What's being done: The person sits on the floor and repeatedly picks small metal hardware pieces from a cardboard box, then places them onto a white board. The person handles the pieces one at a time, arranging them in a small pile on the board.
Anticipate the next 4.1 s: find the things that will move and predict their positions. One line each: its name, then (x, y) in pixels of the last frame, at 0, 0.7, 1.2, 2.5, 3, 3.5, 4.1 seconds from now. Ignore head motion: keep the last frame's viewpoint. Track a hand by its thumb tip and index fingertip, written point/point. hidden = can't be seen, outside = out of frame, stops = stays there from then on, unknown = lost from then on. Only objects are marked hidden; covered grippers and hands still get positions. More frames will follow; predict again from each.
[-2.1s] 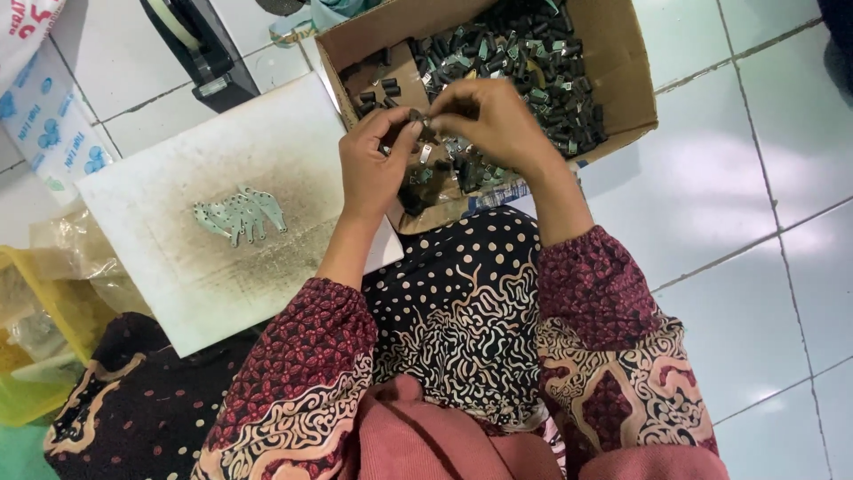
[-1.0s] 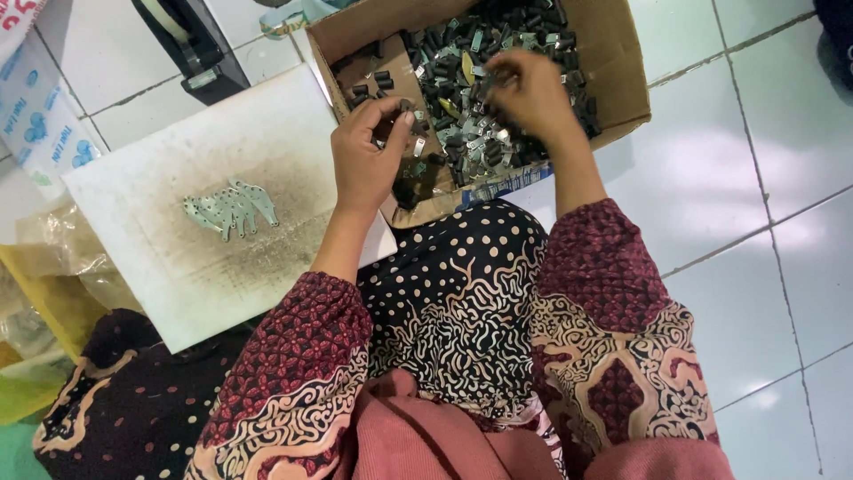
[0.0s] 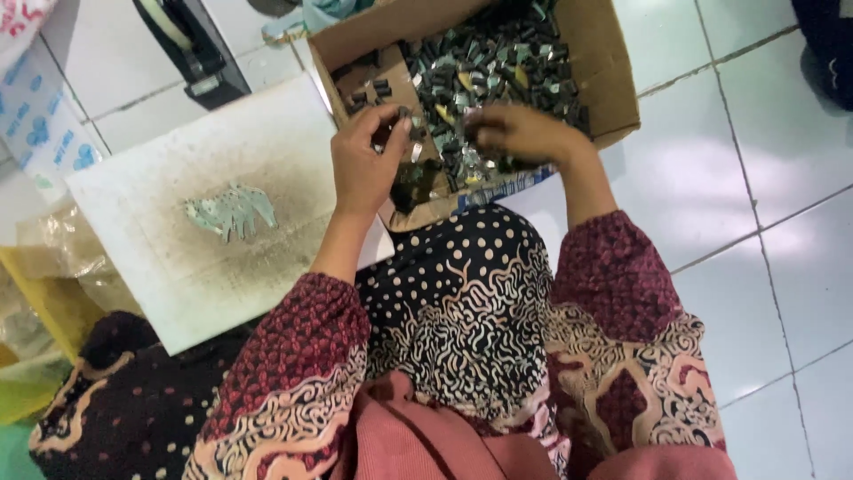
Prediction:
small bunch of flat metal pieces: (401, 115) (388, 112) (376, 162) (382, 162) (379, 166) (258, 261) (184, 264)
left hand: (406, 116)/(405, 109) (390, 123)/(390, 110) (379, 171)/(379, 158) (384, 171)/(385, 158) (384, 176)/(379, 160) (263, 263)/(254, 249) (133, 246)/(138, 238)
right hand: (476, 141)/(470, 137) (471, 108)/(461, 85) (375, 160)/(355, 129) (480, 95)/(483, 62) (472, 142)/(464, 105) (265, 274)/(249, 248) (204, 261)/(209, 246)

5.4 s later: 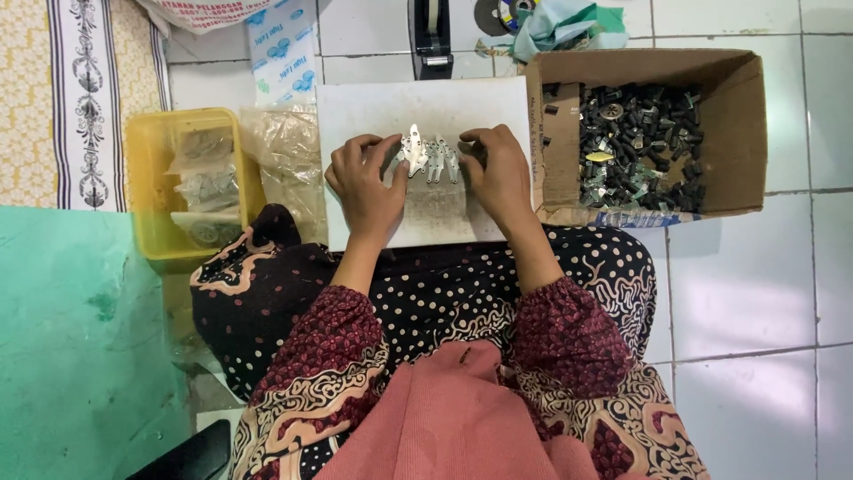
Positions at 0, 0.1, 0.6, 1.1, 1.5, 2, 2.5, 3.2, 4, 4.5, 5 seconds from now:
pile of flat perforated metal plates: (429, 156) (429, 155) (415, 160) (422, 159) (424, 159) (421, 161) (408, 160) (415, 161) stops
left hand: (401, 163)/(399, 142) (400, 164)/(399, 141) (395, 163)/(394, 142) (409, 166)/(398, 140) (393, 163)/(393, 142) (411, 165)/(399, 140) (400, 164)/(394, 141) (405, 164)/(396, 139) (426, 175)/(402, 141) (401, 161)/(397, 140) (416, 163)/(398, 138)
right hand: (463, 157)/(464, 139) (456, 157)/(457, 137) (417, 180)/(415, 140) (447, 177)/(446, 136) (457, 178)/(457, 140) (443, 179)/(446, 142) (420, 165)/(417, 141) (428, 171)/(425, 139) (439, 182)/(437, 134) stops

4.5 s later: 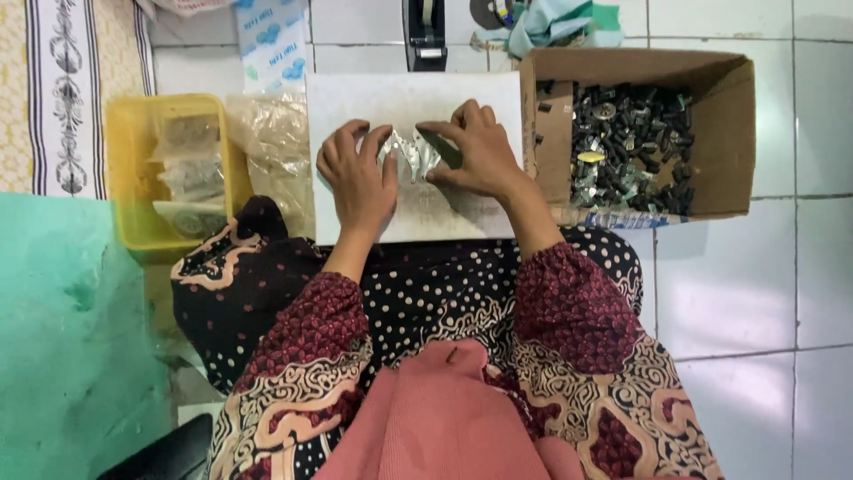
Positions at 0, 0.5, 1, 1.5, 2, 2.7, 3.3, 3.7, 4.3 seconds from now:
left hand: (391, 155)/(387, 133) (406, 157)/(388, 131) (421, 166)/(412, 136) (406, 155)/(401, 130) (393, 154)/(398, 125) (401, 154)/(402, 127) (401, 154)/(399, 130) (403, 149)/(401, 126) (506, 171)/(505, 132)
right hand: (424, 178)/(423, 129) (427, 176)/(422, 129) (427, 167)/(431, 127) (436, 161)/(436, 126) (436, 162)/(435, 134) (440, 161)/(442, 125) (454, 155)/(451, 127) (461, 149)/(455, 122) (488, 139)/(486, 98)

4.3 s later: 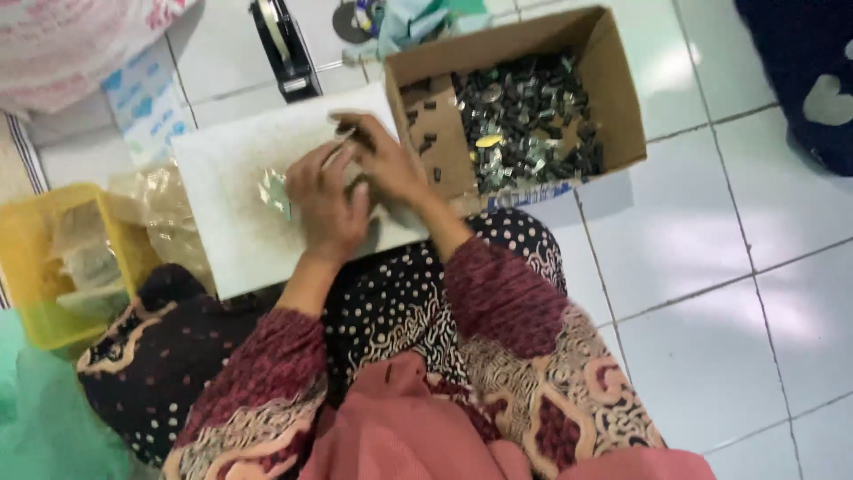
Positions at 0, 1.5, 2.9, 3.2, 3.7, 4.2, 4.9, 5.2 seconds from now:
left hand: (366, 187)/(354, 149) (477, 183)/(486, 173) (470, 191)/(477, 183) (467, 189)/(476, 183) (467, 193)/(475, 186) (472, 189)/(476, 186) stops
right hand: (343, 158)/(327, 119) (539, 175)/(539, 161) (555, 97)/(562, 64) (537, 138)/(525, 99) (512, 113)/(521, 67) (533, 142)/(523, 130) (547, 148)/(545, 128) (495, 150)/(508, 146)

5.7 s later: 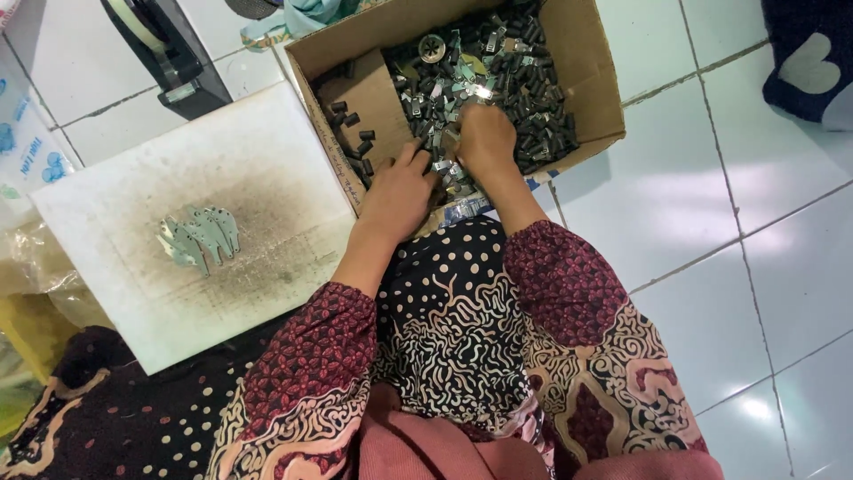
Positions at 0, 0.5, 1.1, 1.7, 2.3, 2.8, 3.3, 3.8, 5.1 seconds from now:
handful of flat metal pieces: hidden (426, 122) (430, 151) hidden hidden (416, 151) (408, 130) (404, 135) (421, 122)
left hand: (421, 188)/(430, 180) (425, 131)/(425, 118) (422, 153)/(426, 152) (419, 149)/(418, 148) (438, 165)/(437, 157) (435, 149)/(435, 137) (407, 127)/(414, 104) (407, 128)/(406, 92) (423, 137)/(418, 94)
right hand: (463, 143)/(470, 137) (432, 119)/(434, 102) (445, 174)/(450, 185) (393, 170)/(356, 131) (527, 90)/(516, 67) (444, 92)/(440, 67) (458, 94)/(466, 87) (479, 102)/(474, 94) (427, 102)/(429, 87)

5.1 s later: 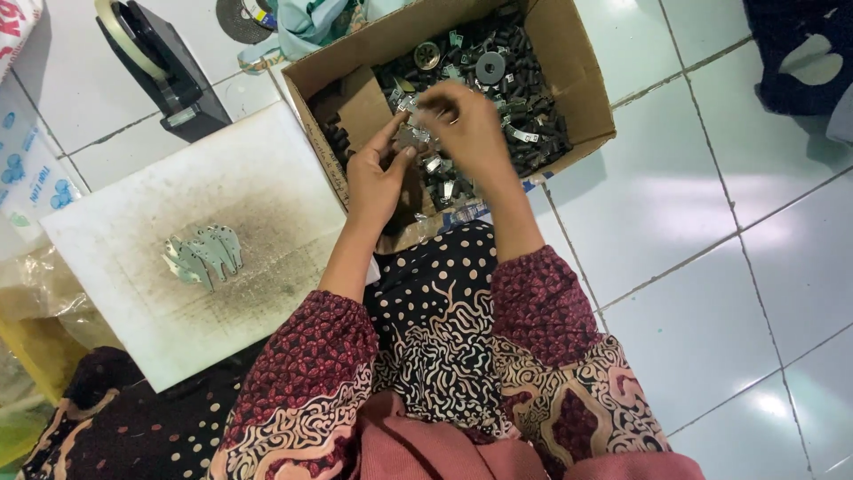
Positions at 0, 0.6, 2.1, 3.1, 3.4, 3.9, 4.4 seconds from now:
handful of flat metal pieces: (411, 137) (399, 139) (351, 226) (101, 298) (124, 286) (121, 300) (163, 292)
shiny flat metal plate: hidden hidden (436, 103) (165, 280) hidden hidden hidden
left hand: (413, 151)/(406, 111) (404, 148)/(398, 113) (378, 225)/(365, 194) (121, 297)/(90, 275) (142, 292)/(112, 268) (138, 298)/(112, 274) (160, 298)/(137, 276)
right hand: (416, 118)/(416, 103) (470, 86)/(466, 64) (441, 118)/(445, 97) (166, 257)/(157, 251) (155, 300)/(137, 274) (233, 257)/(225, 233) (191, 296)/(175, 277)

